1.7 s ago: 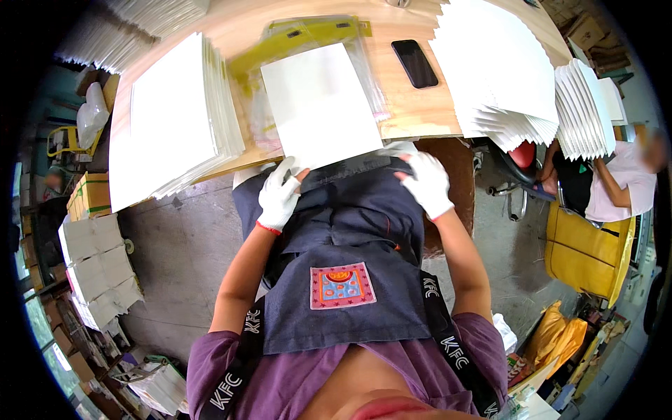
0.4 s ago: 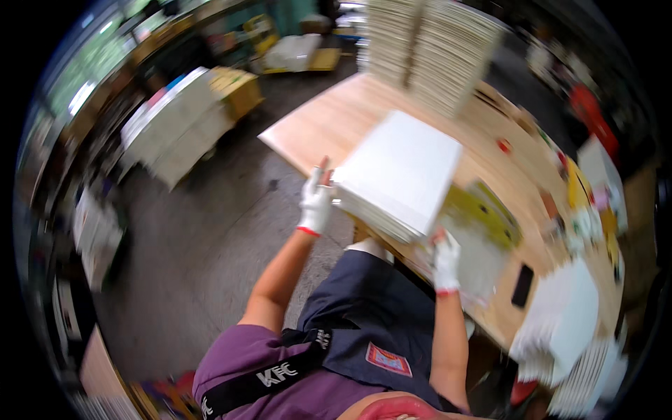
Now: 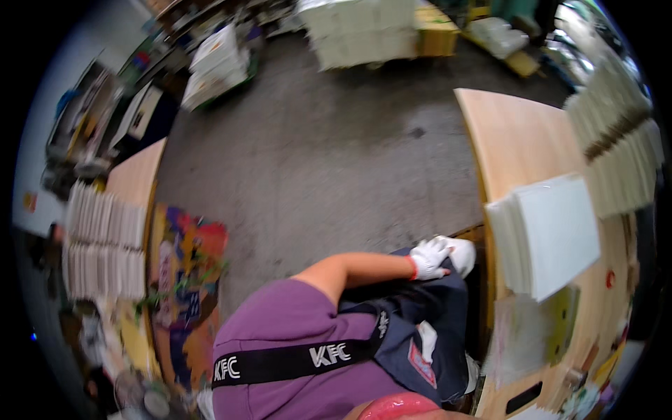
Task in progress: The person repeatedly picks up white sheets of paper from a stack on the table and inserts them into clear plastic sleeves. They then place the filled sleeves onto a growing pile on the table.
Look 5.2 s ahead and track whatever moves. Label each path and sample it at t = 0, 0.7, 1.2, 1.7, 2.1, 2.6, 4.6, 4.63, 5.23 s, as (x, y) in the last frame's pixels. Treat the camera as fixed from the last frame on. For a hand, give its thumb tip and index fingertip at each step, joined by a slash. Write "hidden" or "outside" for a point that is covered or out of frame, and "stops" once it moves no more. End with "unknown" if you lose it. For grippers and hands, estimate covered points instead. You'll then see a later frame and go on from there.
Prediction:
left hand: (447, 272)/(452, 246) (444, 266)/(444, 243) (447, 270)/(449, 252) (431, 240)/(436, 230) (433, 265)/(435, 255) (442, 309)/(447, 308) (431, 308)/(438, 308) stops
right hand: (417, 328)/(418, 334) (427, 313)/(425, 322) (424, 319)/(420, 327) (450, 385)/(452, 387) (473, 395)/(476, 397) (439, 392)/(440, 392) (383, 389)/(386, 389) (383, 384)/(384, 382) (448, 383)/(444, 384)

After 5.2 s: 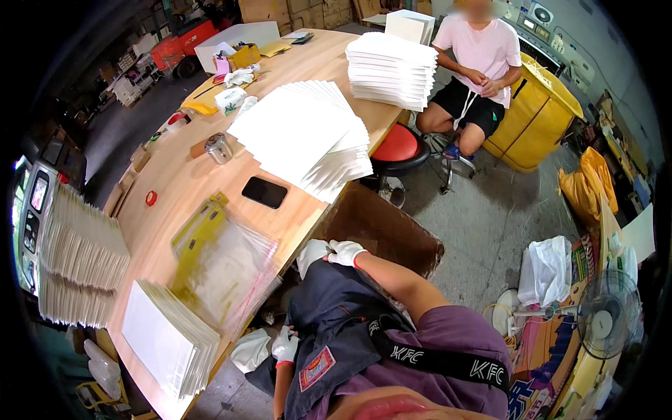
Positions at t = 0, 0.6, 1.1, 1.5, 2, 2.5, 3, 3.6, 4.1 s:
white paper sheet: (291, 128) (291, 128) (291, 128) (291, 128) (296, 137) (304, 137) (305, 136) (302, 132) (286, 209)
left hand: (296, 335)/(291, 330) (296, 332)/(292, 327) (297, 332)/(294, 325) (297, 329)/(293, 323) (304, 328)/(299, 322) (311, 326)/(308, 320) (300, 324)/(300, 317) (296, 331)/(294, 324) (250, 309)/(239, 301)
right hand: (325, 257)/(331, 251) (361, 247)/(358, 245) (333, 158)/(328, 174) (317, 164)/(318, 172) (335, 178)/(336, 179) (343, 170)/(339, 181) (347, 152)/(342, 158) (346, 145)/(344, 142) (349, 193)/(339, 185)

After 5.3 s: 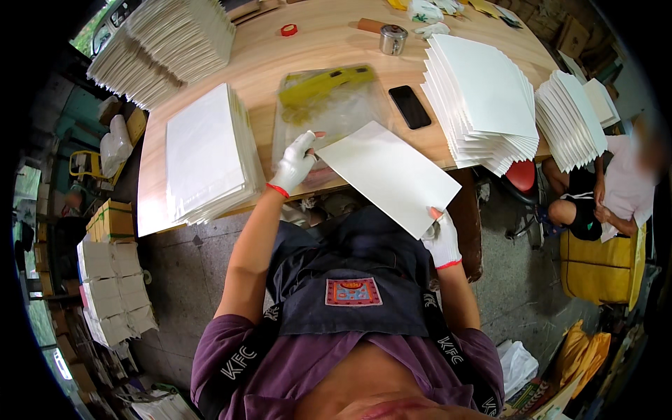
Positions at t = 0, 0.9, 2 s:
white paper sheet: (390, 176) (354, 169) (339, 145)
clear plastic sleeve with yellow header: (328, 118) (342, 146) (340, 140)
left hand: (311, 154)/(322, 137) (363, 218)/(364, 209) (311, 212)/(315, 212)
right hand: (431, 209)/(427, 197) (380, 216)/(373, 210) (458, 228)/(463, 230)

